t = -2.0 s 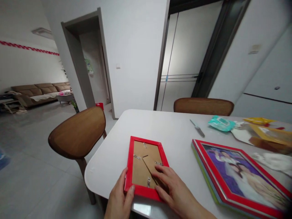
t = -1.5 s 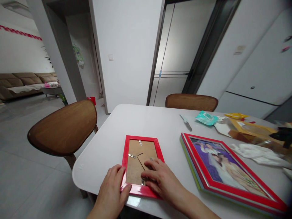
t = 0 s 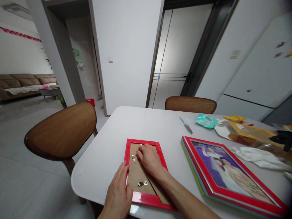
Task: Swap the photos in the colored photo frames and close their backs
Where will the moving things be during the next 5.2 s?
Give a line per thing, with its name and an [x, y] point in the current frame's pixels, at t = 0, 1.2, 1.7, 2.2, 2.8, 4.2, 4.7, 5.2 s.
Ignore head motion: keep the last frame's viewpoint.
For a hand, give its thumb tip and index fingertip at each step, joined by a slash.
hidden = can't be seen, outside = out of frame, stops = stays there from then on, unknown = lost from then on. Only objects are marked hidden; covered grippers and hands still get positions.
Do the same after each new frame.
red photo frame (couple in red dress and dark suit): [146, 172] [154, 178] [151, 172] [156, 176] [162, 173] [165, 177] stops
brown backing board with stand: [144, 170] [140, 165] [108, 168] stops
wedding photo print with white back: hidden hidden [150, 170] [154, 172] [150, 154] [150, 172] [165, 171] [158, 170]
left hand: [125, 185]/[129, 166] [129, 164]/[129, 156] [99, 161]/[98, 157] [146, 186]/[143, 165] [155, 163]/[150, 139] [141, 171]/[143, 164] [143, 174]/[144, 166] [151, 197]/[149, 176]
right hand: [138, 150]/[139, 153] [149, 165]/[145, 157] [170, 167]/[169, 153] [173, 170]/[170, 153] [173, 160]/[173, 145] [152, 159]/[141, 158] [173, 158]/[168, 153] [164, 156]/[158, 152]

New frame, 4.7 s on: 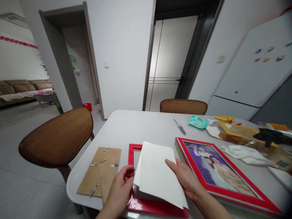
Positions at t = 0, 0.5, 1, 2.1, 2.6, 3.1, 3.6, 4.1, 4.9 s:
red photo frame (couple in red dress and dark suit): [151, 176] [151, 176] [151, 176] [151, 176] [151, 176] [151, 170] [150, 171] [149, 171] [147, 174]
brown backing board with stand: [101, 172] [101, 172] [101, 172] [111, 172] [148, 171] [149, 170] [149, 172] [148, 171] [147, 174]
wedding photo print with white back: [159, 172] [151, 172] [149, 174] [149, 171] hidden hidden hidden hidden hidden
left hand: [137, 176]/[139, 169] [146, 199]/[144, 178] [147, 200]/[146, 183] [106, 204]/[106, 180] [147, 201]/[147, 186] [145, 211]/[143, 198] [143, 210]/[143, 198] [142, 211]/[142, 199] [140, 214]/[141, 201]
right hand: [165, 159]/[161, 155] [157, 158]/[152, 154] [159, 165]/[159, 160] [128, 201]/[119, 178] [167, 196]/[159, 180] [155, 200]/[146, 191] [160, 171]/[156, 166] [154, 169]/[149, 164] [141, 151]/[140, 152]

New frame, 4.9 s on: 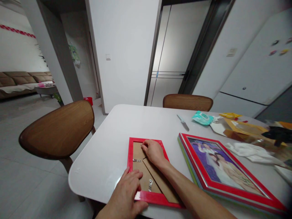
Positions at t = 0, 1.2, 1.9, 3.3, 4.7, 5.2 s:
red photo frame (couple in red dress and dark suit): [151, 170] [226, 165] [228, 160] [161, 118] [155, 121] [176, 173]
brown backing board with stand: [149, 168] hidden hidden hidden hidden [182, 170]
wedding photo print with white back: hidden [234, 161] [231, 159] hidden [155, 121] hidden
left hand: [142, 208]/[142, 195] [210, 165]/[182, 143] [218, 181]/[196, 158] [169, 120]/[155, 96] [146, 136]/[142, 128] [175, 160]/[151, 133]
right hand: [143, 145]/[142, 147] [248, 159]/[230, 155] [264, 168]/[245, 165] [169, 123]/[174, 96] [171, 126]/[168, 128] [184, 204]/[182, 183]

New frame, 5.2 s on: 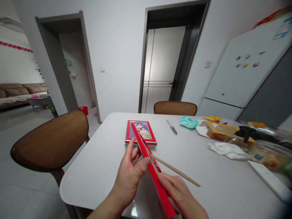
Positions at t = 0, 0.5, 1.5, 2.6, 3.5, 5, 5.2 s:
red photo frame (couple in red dress and dark suit): [151, 167] [146, 181] [143, 183] [143, 182] [146, 188] [155, 185] [154, 186]
brown backing board with stand: [157, 165] [146, 180] [142, 182] [141, 182] [139, 177] [101, 180] [101, 180]
wedding photo print with white back: hidden hidden hidden hidden hidden [133, 178] [128, 184]
left hand: [148, 155]/[136, 137] [129, 180]/[124, 158] [125, 182]/[124, 163] [125, 182]/[125, 163] [130, 172]/[131, 170] [130, 164]/[125, 144] [114, 170]/[109, 155]
right hand: [161, 195]/[157, 175] [128, 209]/[121, 200] [145, 172]/[142, 170] [148, 200]/[140, 197] [147, 180]/[141, 169] [167, 170]/[165, 160] [169, 171]/[165, 163]

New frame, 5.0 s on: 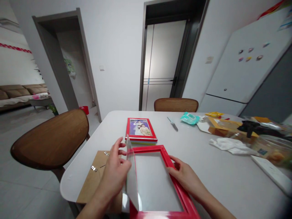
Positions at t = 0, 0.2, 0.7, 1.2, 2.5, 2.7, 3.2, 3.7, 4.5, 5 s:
brown backing board with stand: [98, 176] [98, 176] [98, 176] [98, 176] [98, 176] [98, 176] [98, 176] [103, 176] [102, 177] [105, 175]
wedding photo print with white back: [132, 173] [128, 180] [130, 181] [131, 163] [157, 178] [156, 178] [153, 179] [151, 180] [152, 176] [152, 176]
left hand: [129, 160]/[123, 140] [114, 166]/[108, 152] [121, 185]/[121, 164] [132, 182]/[130, 163] outside/[144, 184] outside/[143, 188] [147, 215]/[146, 195] [98, 205]/[102, 181] [91, 206]/[95, 194] [108, 205]/[106, 180]
right hand: [168, 166]/[165, 155] [170, 166]/[166, 159] [148, 170]/[147, 158] [145, 159]/[139, 155] [165, 168]/[158, 156] [163, 165]/[155, 156] [160, 169]/[162, 163] [151, 171]/[146, 157] [118, 190]/[118, 172] [132, 203]/[123, 182]

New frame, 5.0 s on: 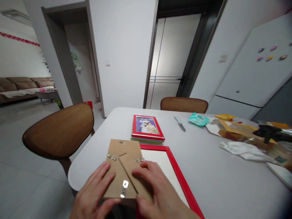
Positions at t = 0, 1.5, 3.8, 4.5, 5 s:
red photo frame (couple in red dress and dark suit): [160, 179] [158, 176] [193, 165] [209, 162] [213, 163]
brown backing board with stand: [125, 169] [158, 174] [178, 157] hidden hidden
wedding photo print with white back: [161, 173] hidden [200, 160] [210, 161] [213, 162]
left hand: [117, 199]/[116, 174] [150, 218]/[150, 206] [191, 178]/[167, 147] [191, 175]/[187, 157] [145, 143]/[144, 135]
right hand: [143, 200]/[133, 178] [173, 173]/[168, 170] [196, 166]/[183, 164] [221, 159]/[218, 161] [160, 134]/[160, 137]

